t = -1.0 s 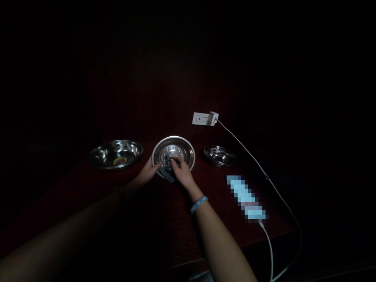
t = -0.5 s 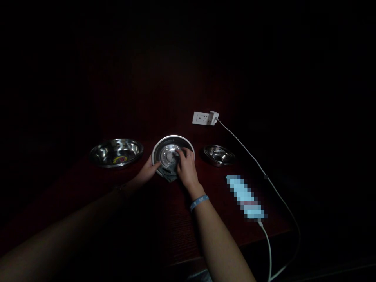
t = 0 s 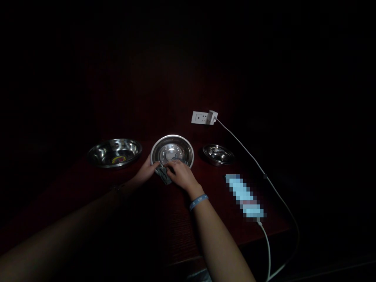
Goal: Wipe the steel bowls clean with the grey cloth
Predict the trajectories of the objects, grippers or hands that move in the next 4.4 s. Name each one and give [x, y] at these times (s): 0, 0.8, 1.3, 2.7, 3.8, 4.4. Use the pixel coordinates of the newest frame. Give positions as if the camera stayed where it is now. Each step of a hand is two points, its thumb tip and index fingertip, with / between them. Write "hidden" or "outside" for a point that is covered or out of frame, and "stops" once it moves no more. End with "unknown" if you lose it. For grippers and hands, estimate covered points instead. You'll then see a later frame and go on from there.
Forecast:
grey cloth: [165, 172] [162, 172] [161, 169] [172, 168] stops
right hand: [167, 169]/[164, 167] [161, 170]/[160, 165] [159, 171]/[158, 163] [162, 172]/[169, 165] [156, 177]/[167, 165] [153, 179]/[163, 163]

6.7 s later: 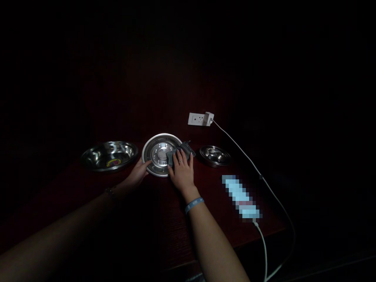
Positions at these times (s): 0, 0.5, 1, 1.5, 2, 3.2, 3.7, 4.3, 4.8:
round steel bowl: [163, 155] [170, 155] [167, 154] [167, 153] [169, 153] [160, 149] [162, 148] stops
grey cloth: [181, 152] [186, 153] [184, 156] [184, 156] [186, 157] [173, 163] [173, 163] [172, 164] [176, 162]
left hand: [152, 159]/[152, 152] [160, 162]/[157, 151] [154, 155]/[154, 147] [154, 154]/[154, 148] [161, 160]/[160, 153] [158, 163]/[158, 158] [159, 163]/[160, 161] stops
right hand: [168, 164]/[173, 153] [184, 156]/[193, 147] [181, 155]/[183, 154] [180, 154]/[181, 154] [182, 154]/[181, 155] [165, 158]/[163, 156] unknown

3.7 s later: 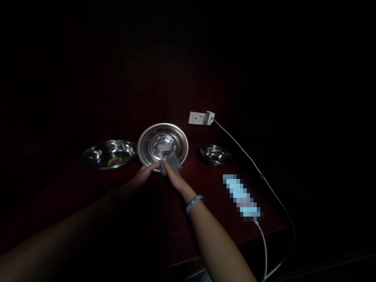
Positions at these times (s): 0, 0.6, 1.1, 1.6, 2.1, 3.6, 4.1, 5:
round steel bowl: [163, 147] [163, 147] [164, 148] [164, 149] [165, 148] [166, 150] [176, 145] [167, 149]
grey cloth: [174, 163] [173, 163] [177, 161] [178, 160] [178, 160] [182, 158] [187, 158] [181, 159]
left hand: [160, 163]/[160, 160] [159, 162]/[160, 161] [160, 163]/[162, 161] [161, 163]/[161, 158] [163, 160]/[162, 153] [163, 163]/[163, 158] [168, 168]/[161, 154] [165, 167]/[166, 164]

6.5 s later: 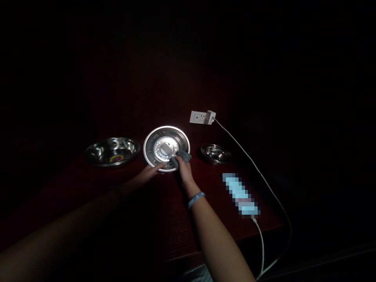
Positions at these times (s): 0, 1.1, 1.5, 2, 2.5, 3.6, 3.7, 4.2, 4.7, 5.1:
grey cloth: [182, 158] [181, 157] [175, 159] stops
right hand: [176, 156]/[174, 154] [174, 155]/[174, 153] [166, 157]/[165, 153] stops

